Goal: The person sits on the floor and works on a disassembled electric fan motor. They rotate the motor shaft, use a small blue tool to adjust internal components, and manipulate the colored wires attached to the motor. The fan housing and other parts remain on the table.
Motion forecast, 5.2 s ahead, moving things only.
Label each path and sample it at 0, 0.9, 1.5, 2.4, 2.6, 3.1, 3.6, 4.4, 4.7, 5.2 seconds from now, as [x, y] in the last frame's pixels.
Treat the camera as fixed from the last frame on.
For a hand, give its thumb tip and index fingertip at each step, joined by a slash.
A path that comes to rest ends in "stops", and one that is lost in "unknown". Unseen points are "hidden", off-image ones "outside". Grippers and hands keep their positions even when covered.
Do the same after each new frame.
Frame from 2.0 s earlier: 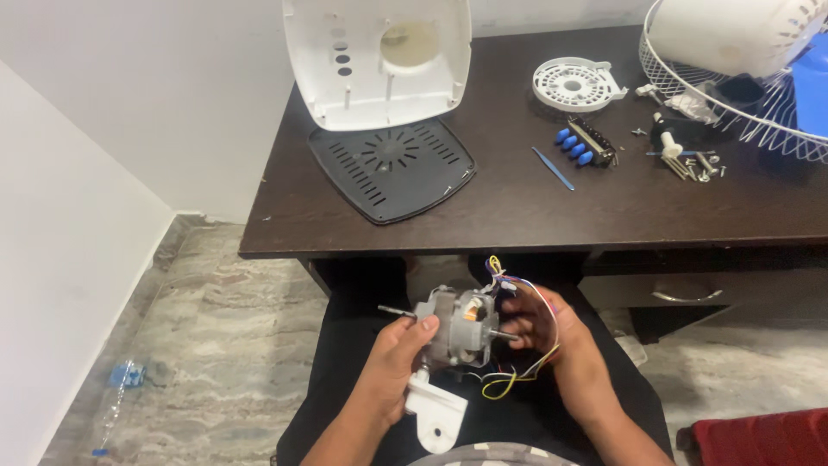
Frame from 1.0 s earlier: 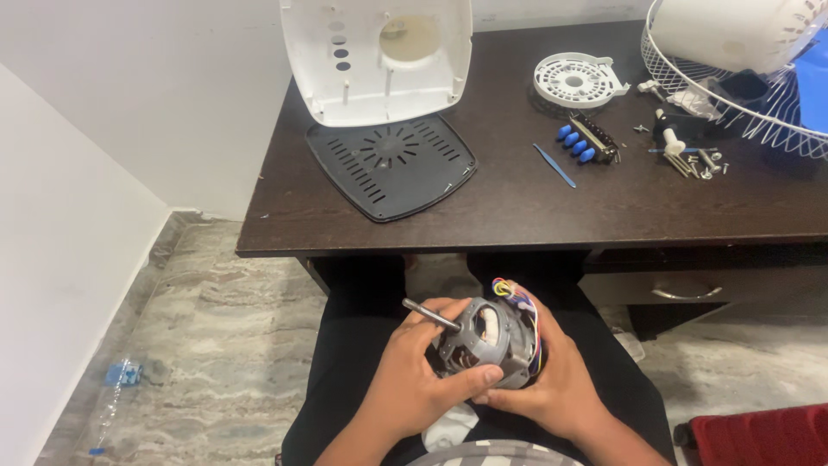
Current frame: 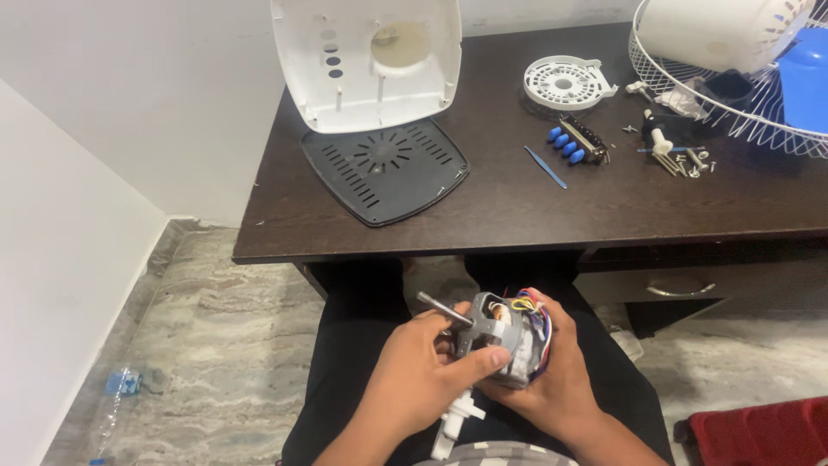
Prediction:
grey fan motor with wires and white bracket: [501, 339] [510, 334] [506, 333] [534, 345] [531, 344] [488, 321] [456, 322] [455, 329] [461, 336] [469, 337]
left hand: [500, 360]/[481, 330] [523, 356]/[491, 339] [511, 352]/[489, 335] [490, 340]/[478, 292] [463, 296]/[516, 327] [486, 334]/[489, 304] [460, 346]/[455, 295] [465, 347]/[458, 303] [468, 345]/[460, 311] [449, 364]/[469, 308]
right hand: [479, 382]/[538, 294] [487, 380]/[543, 296] [482, 382]/[534, 293] [501, 381]/[536, 305] [495, 381]/[529, 307] [482, 356]/[523, 282] [495, 328]/[493, 292] [481, 353]/[498, 304] [488, 356]/[498, 302] [483, 363]/[501, 309]

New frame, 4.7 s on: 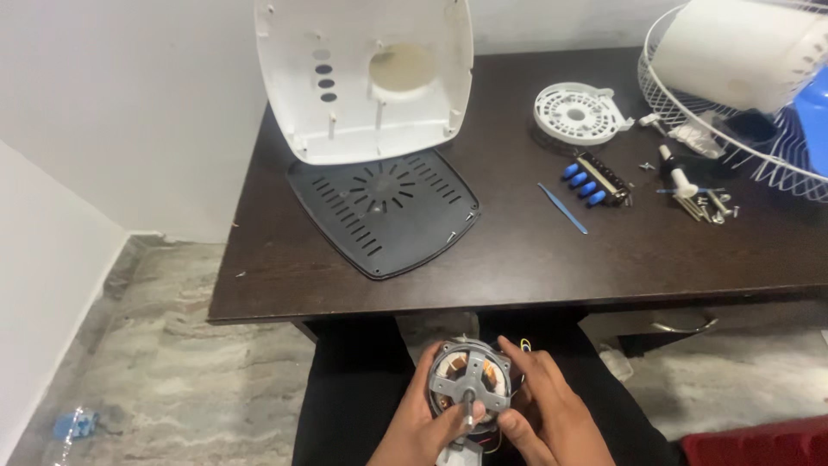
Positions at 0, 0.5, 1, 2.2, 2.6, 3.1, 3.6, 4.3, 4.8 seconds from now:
grey fan motor with wires and white bracket: [470, 383] [480, 387] [469, 388] [549, 427] [567, 441] [537, 434] [484, 377] [479, 375] [474, 368]
left hand: [482, 400]/[466, 352] [469, 433]/[477, 350] [454, 376]/[469, 354] outside/[545, 386] [564, 446]/[566, 421] [542, 458]/[508, 382] [466, 356]/[497, 382] [461, 348]/[490, 370] [455, 349]/[484, 363]
right hand: [501, 407]/[504, 340] [495, 414]/[509, 350] [486, 409]/[498, 350] [544, 376]/[498, 363] [545, 386]/[493, 372] [557, 413]/[537, 351] [495, 379]/[489, 357] [493, 365]/[484, 363] [495, 362]/[492, 343]

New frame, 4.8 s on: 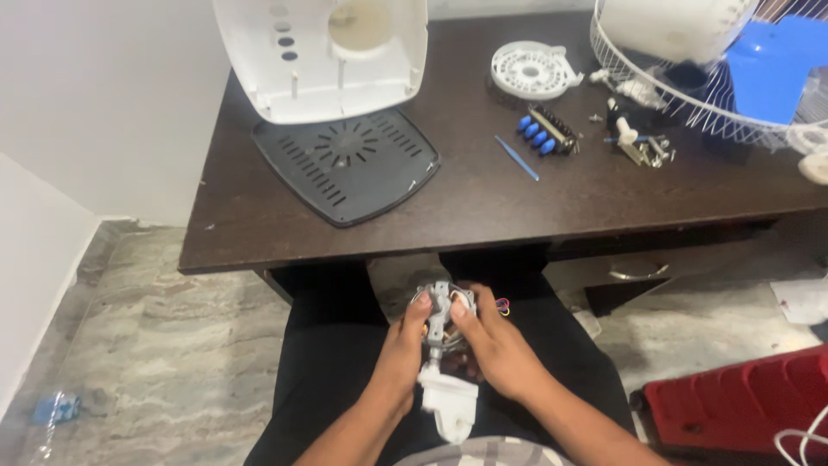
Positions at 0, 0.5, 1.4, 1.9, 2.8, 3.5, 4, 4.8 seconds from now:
grey fan motor with wires and white bracket: [441, 317] [447, 322] [443, 322] [428, 329] [428, 328] [440, 317] [433, 327] [428, 310]
left hand: [422, 300]/[452, 315] [432, 315]/[444, 302] [426, 304]/[450, 320] [406, 326]/[424, 309] [410, 326]/[422, 309] [391, 301]/[424, 307] [418, 307]/[438, 305] [401, 286]/[414, 282]
right hand: [458, 307]/[458, 295] [457, 334]/[457, 292] [461, 309]/[452, 320] [505, 304]/[478, 293] [457, 344]/[457, 292] [471, 311]/[456, 300] [458, 329]/[456, 300] [693, 200]/[689, 184]

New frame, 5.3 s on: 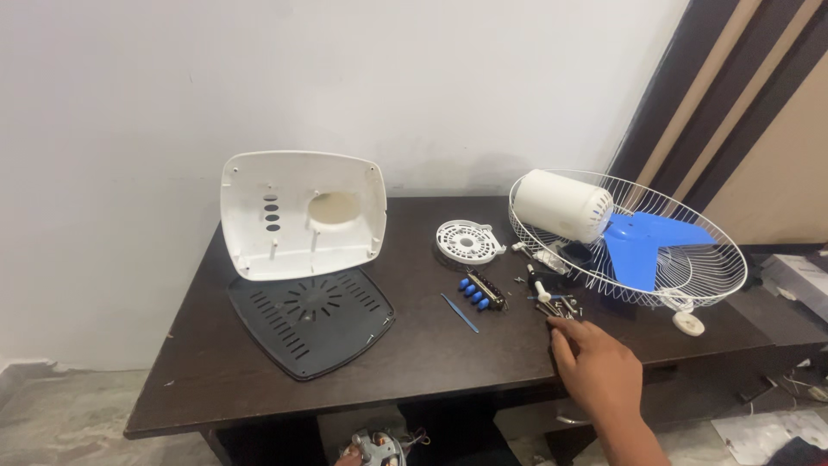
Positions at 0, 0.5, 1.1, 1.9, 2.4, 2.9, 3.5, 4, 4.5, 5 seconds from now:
grey fan motor with wires and white bracket: [379, 450] [379, 454] outside outside outside outside outside stops
long metal bolt: [546, 313] [545, 322] [440, 426] [452, 423] [450, 427] [448, 431] [423, 443] [418, 448] [409, 446] [422, 451]
left hand: [350, 417]/[364, 411] [355, 430]/[373, 423] outside/[385, 457] outside/[386, 451] outside/[386, 454] outside/[386, 455] outside/[384, 461] outside/[383, 463] outside/[381, 455] outside/[363, 446]
right hand: [554, 333]/[553, 319] [556, 328]/[563, 327] [447, 430]/[431, 406] [456, 436]/[451, 394] [456, 447]/[438, 419] [445, 442]/[445, 428] [435, 456]/[434, 435] [428, 459]/[425, 443] outside/[419, 448] [429, 465]/[441, 453]

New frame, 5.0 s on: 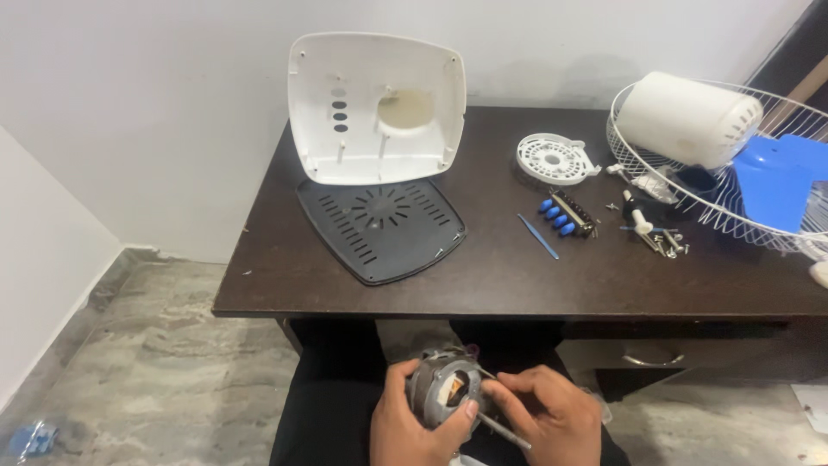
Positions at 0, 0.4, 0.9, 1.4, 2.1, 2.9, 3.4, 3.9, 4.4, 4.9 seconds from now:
grey fan motor with wires and white bracket: [448, 392] [449, 390] [460, 402] [476, 405] [490, 409] [476, 399] [474, 405] [471, 405] [469, 400] [467, 399]
long metal bolt: [486, 373] [492, 377] [504, 391] [524, 398] [538, 406] [534, 402] [532, 409] [522, 404] stops
left hand: [466, 407]/[427, 360] [482, 409]/[419, 362] [500, 431]/[425, 371] [507, 448]/[440, 365] [520, 456]/[461, 371] [506, 444]/[447, 361] [503, 449]/[447, 366] [503, 449]/[443, 367] [500, 443]/[442, 364] [498, 441]/[441, 362]
right hand: [493, 387]/[506, 377] [504, 390]/[511, 383] [519, 394]/[527, 431] [532, 421]/[522, 402] [559, 424]/[558, 443] [546, 433]/[554, 417] [538, 433]/[553, 416] [540, 422]/[538, 430] [538, 425]/[544, 421] [530, 428]/[540, 420]

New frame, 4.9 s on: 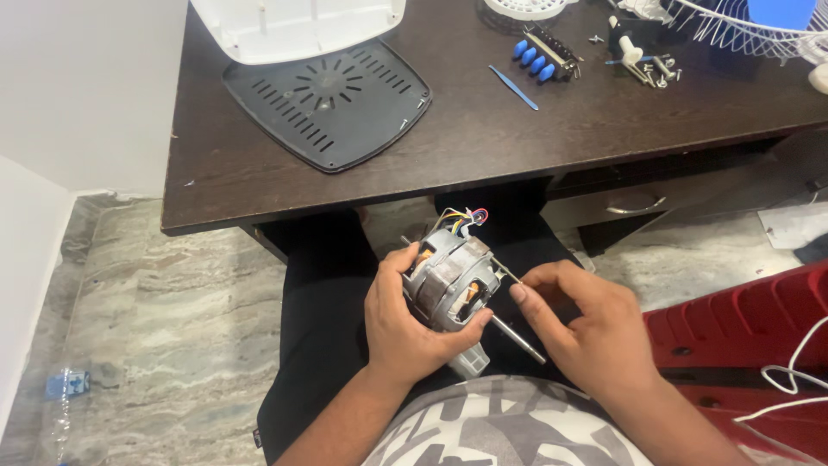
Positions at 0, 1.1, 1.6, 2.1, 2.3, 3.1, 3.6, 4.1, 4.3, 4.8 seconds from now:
grey fan motor with wires and white bracket: [450, 280] [448, 279] [451, 280] [459, 280] [456, 284] [454, 293] [459, 277] [441, 260] [435, 258] [444, 296]
thin blue tool: [514, 88] [514, 88] [514, 88] [514, 88] [514, 88] [514, 88] [514, 88] [514, 88] [514, 88] [529, 128]
left hand: [488, 315]/[418, 248] [486, 315]/[418, 248] [486, 315]/[415, 247] [490, 319]/[418, 246] [485, 320]/[419, 250] [487, 325]/[421, 257] [483, 297]/[416, 251] [438, 261]/[430, 246] [428, 260]/[428, 250] [425, 274]/[432, 275]
right hand: [519, 296]/[529, 288] [520, 289]/[525, 285] [523, 289]/[529, 288] [533, 281]/[526, 305] [542, 282]/[529, 288] [516, 300]/[531, 298] [521, 294]/[526, 296] [528, 245]/[528, 236] [558, 178]/[568, 142] [549, 169]/[549, 133]

